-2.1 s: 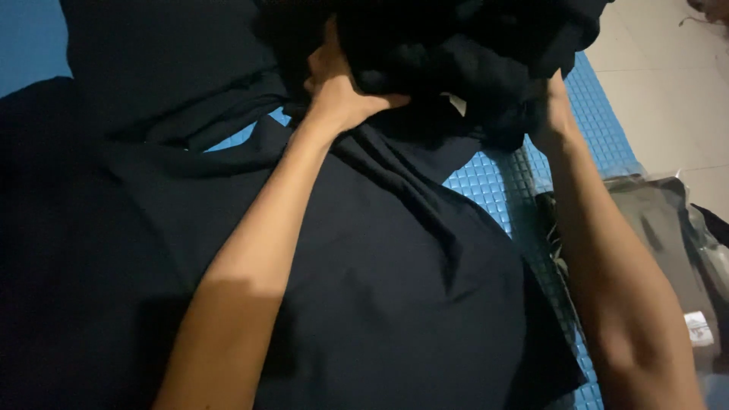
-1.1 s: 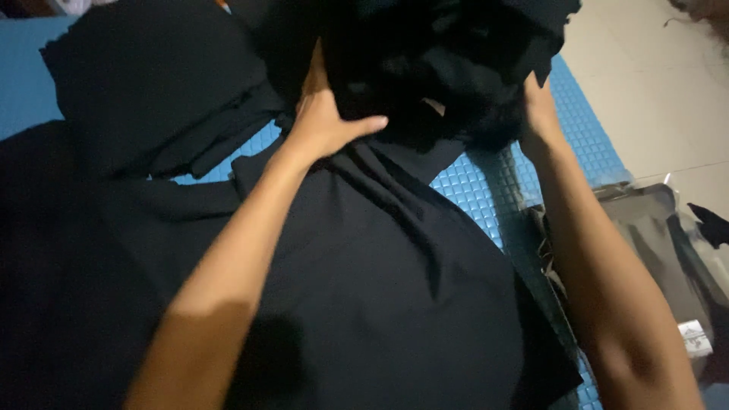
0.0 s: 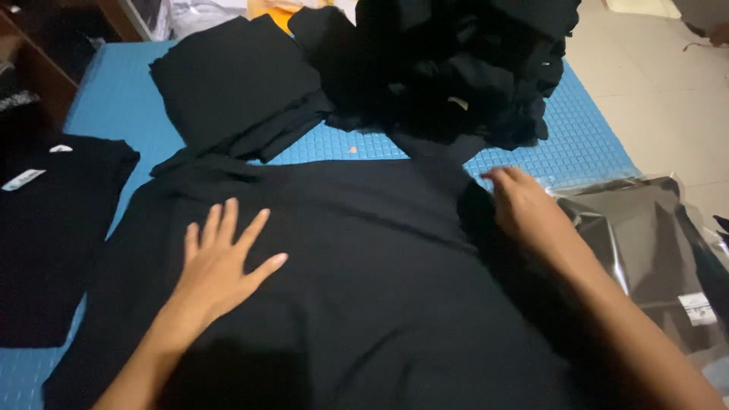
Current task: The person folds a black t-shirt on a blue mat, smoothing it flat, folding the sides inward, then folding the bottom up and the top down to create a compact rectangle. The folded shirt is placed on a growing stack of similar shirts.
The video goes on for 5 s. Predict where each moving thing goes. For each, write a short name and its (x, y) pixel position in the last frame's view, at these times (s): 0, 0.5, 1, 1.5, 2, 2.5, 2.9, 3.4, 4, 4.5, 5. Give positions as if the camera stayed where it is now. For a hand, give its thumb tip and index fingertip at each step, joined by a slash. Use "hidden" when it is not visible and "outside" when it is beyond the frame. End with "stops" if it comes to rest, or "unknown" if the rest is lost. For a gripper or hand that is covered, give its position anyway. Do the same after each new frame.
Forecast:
black t-shirt: (325, 302) (318, 306) (305, 294) (314, 300) (317, 306) (305, 343) (309, 336) (314, 322) (306, 322) stops
folded black shirt with white tag: (48, 233) (48, 233) (48, 233) (48, 233) (48, 233) (48, 233) (48, 233) (19, 226) hidden hidden hidden
bunch of clear plastic garment bags: (644, 262) (644, 262) (644, 262) (644, 262) (644, 262) (644, 262) (644, 262) (636, 266) (627, 271) (605, 250) (566, 241)
left hand: (282, 256)/(265, 209) (258, 264)/(240, 216) (263, 259)/(241, 211) (271, 234)/(245, 195) (267, 228)/(244, 193) (213, 304)/(197, 258) (176, 292)/(145, 235) (100, 249)/(113, 221) (159, 292)/(137, 252) stops
right hand: (497, 187)/(483, 176) (508, 174)/(518, 163) (414, 160)/(429, 136) (407, 148)/(430, 137) (406, 214)/(422, 174) (452, 254)/(464, 210) (504, 192)/(504, 164) (525, 153)/(528, 152) (559, 242)/(580, 208) (583, 235)/(595, 203) (537, 218)/(537, 187)

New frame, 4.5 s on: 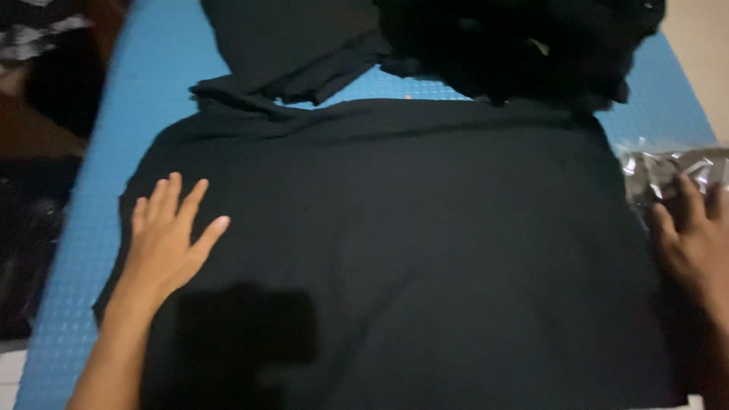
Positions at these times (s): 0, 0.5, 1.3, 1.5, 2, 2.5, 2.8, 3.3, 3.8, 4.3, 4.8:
black t-shirt: (387, 262) (387, 262) (367, 266) (372, 277) (378, 270) (388, 269) (375, 264) (356, 235) (341, 231) (338, 259) (328, 282)
bunch of clear plastic garment bags: (689, 222) (654, 206) (654, 242) (654, 257) (653, 314) stops
left hand: (221, 222)/(201, 182) (224, 218)/(203, 178) (196, 285)/(174, 237) (198, 295)/(175, 247) outside/(286, 344) outside outside (136, 326)/(123, 265) (127, 321)/(123, 312) (232, 321)/(213, 282) (148, 335)/(131, 302)
right hand: (657, 208)/(679, 174) (611, 184)/(617, 150) (509, 229)/(525, 185) (513, 239)/(528, 194) outside/(477, 335) (595, 388)/(567, 355) (616, 367)/(602, 357) (594, 276)/(601, 236) (624, 281)/(648, 270) (324, 340)/(301, 312) (292, 247)/(292, 256)

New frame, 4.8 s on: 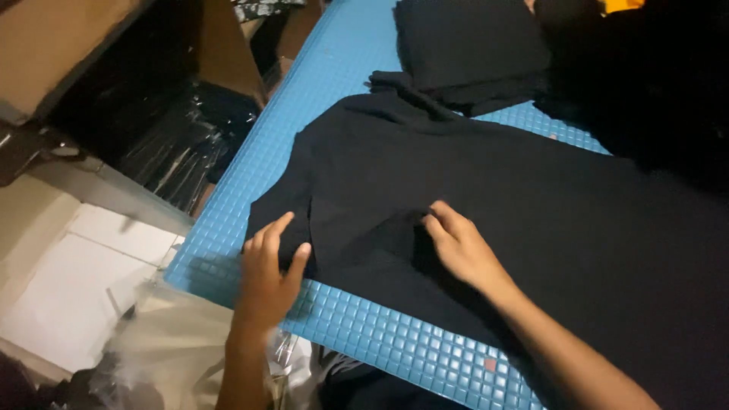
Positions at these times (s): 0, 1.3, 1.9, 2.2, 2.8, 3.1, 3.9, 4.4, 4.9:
black t-shirt: (501, 251) (495, 240) (462, 233) (464, 227) (484, 251) (485, 243) (480, 244) (477, 239) (486, 238)
left hand: (303, 247)/(296, 217) (374, 269)/(365, 230) (393, 277)/(402, 236) (416, 260)/(410, 247) (378, 249)/(376, 220) (357, 194)/(350, 157) (342, 178)/(335, 179) (352, 197)/(338, 158) (327, 175)/(322, 164)
right hand: (429, 223)/(424, 231) (524, 338)/(521, 303) (698, 360)/(705, 340) (706, 354)/(723, 348) (661, 336)/(671, 325) (684, 358)/(700, 367) (710, 372)/(719, 371) (702, 355)/(718, 341) outside

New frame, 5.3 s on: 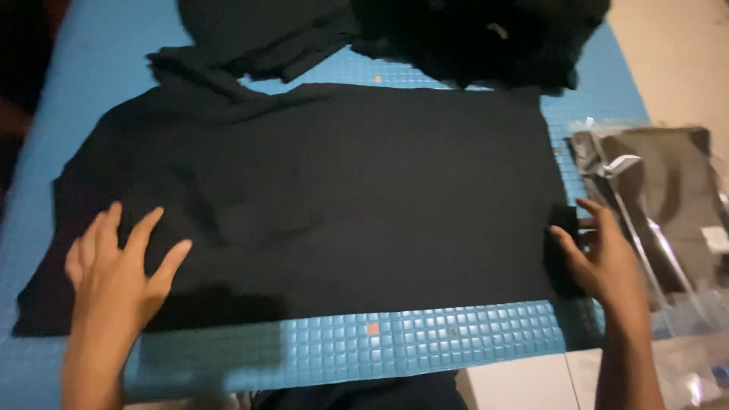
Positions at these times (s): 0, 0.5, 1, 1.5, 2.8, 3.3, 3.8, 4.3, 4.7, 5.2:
black t-shirt: (313, 205) (303, 201) (323, 207) (269, 221) (278, 221) (298, 212) (318, 210) (329, 204) (329, 211) (335, 210)
left hand: (180, 246)/(152, 211) (190, 260)/(174, 222) (181, 269)/(146, 237) (170, 280)/(121, 250) (153, 315)/(118, 276) (151, 299)/(122, 277) (157, 185)/(138, 142) (128, 176)/(116, 157) (70, 227)/(40, 162) (80, 300)/(102, 300)
right hand: (557, 233)/(578, 202) (554, 229)/(580, 199) (296, 188)/(292, 184) (142, 214)/(155, 185) (124, 178)/(129, 169) (235, 156)/(241, 135) (236, 180)/(267, 183) (237, 186)/(249, 178) (224, 238)/(214, 234) (240, 263)/(228, 259)

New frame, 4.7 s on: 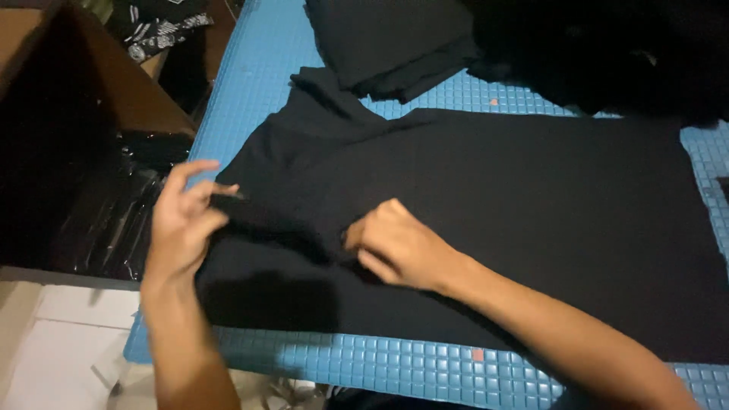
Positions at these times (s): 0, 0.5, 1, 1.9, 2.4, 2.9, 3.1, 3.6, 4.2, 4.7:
black t-shirt: (450, 233) (449, 231) (419, 222) (464, 241) (436, 250) (442, 257) (434, 242) (443, 242) (442, 264) (437, 277)
left hand: (232, 221)/(220, 167) (226, 282)/(243, 285) (305, 261)/(274, 217) (318, 282)/(281, 247) (308, 303)/(275, 264) (277, 267)/(256, 240) (302, 138)/(305, 115) (326, 94)/(313, 85) (268, 188)/(252, 170) (250, 259)/(254, 234)
right hand: (355, 248)/(347, 242) (360, 271)/(350, 266) (565, 297)/(600, 253) (639, 316)/(710, 279) (576, 286)/(595, 248) (705, 294)/(705, 258) (685, 178)/(673, 155) (662, 143)/(653, 129) (724, 226)/(716, 212) (715, 269)/(700, 245)

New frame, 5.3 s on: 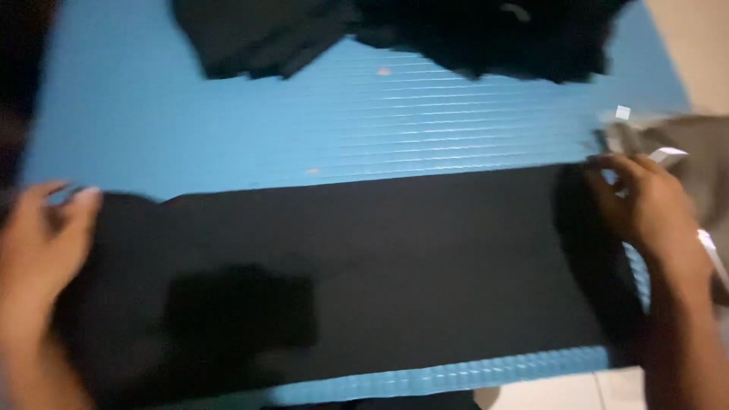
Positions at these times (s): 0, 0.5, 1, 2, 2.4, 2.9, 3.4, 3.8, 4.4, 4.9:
black t-shirt: (342, 279) (363, 284) (364, 289) (352, 288) (356, 289) (350, 296) (332, 296) (314, 302) (327, 294) (308, 300)
left hand: (91, 205)/(65, 190) (78, 223)/(74, 213) (101, 253)/(85, 220) (102, 266)/(72, 206) (85, 241)/(89, 224) (97, 278)/(106, 253) (141, 409)/(159, 363) (74, 333)/(101, 317) (91, 340)/(92, 322) (76, 285)/(72, 257)
right hand: (587, 182)/(587, 166) (564, 168)/(575, 152) (261, 306)/(260, 289) (127, 367)/(182, 296) (147, 368)/(155, 371) (207, 368)/(202, 364) (247, 363)/(232, 335) (230, 342)/(205, 329) (246, 264)/(240, 251) (252, 280)/(256, 238)

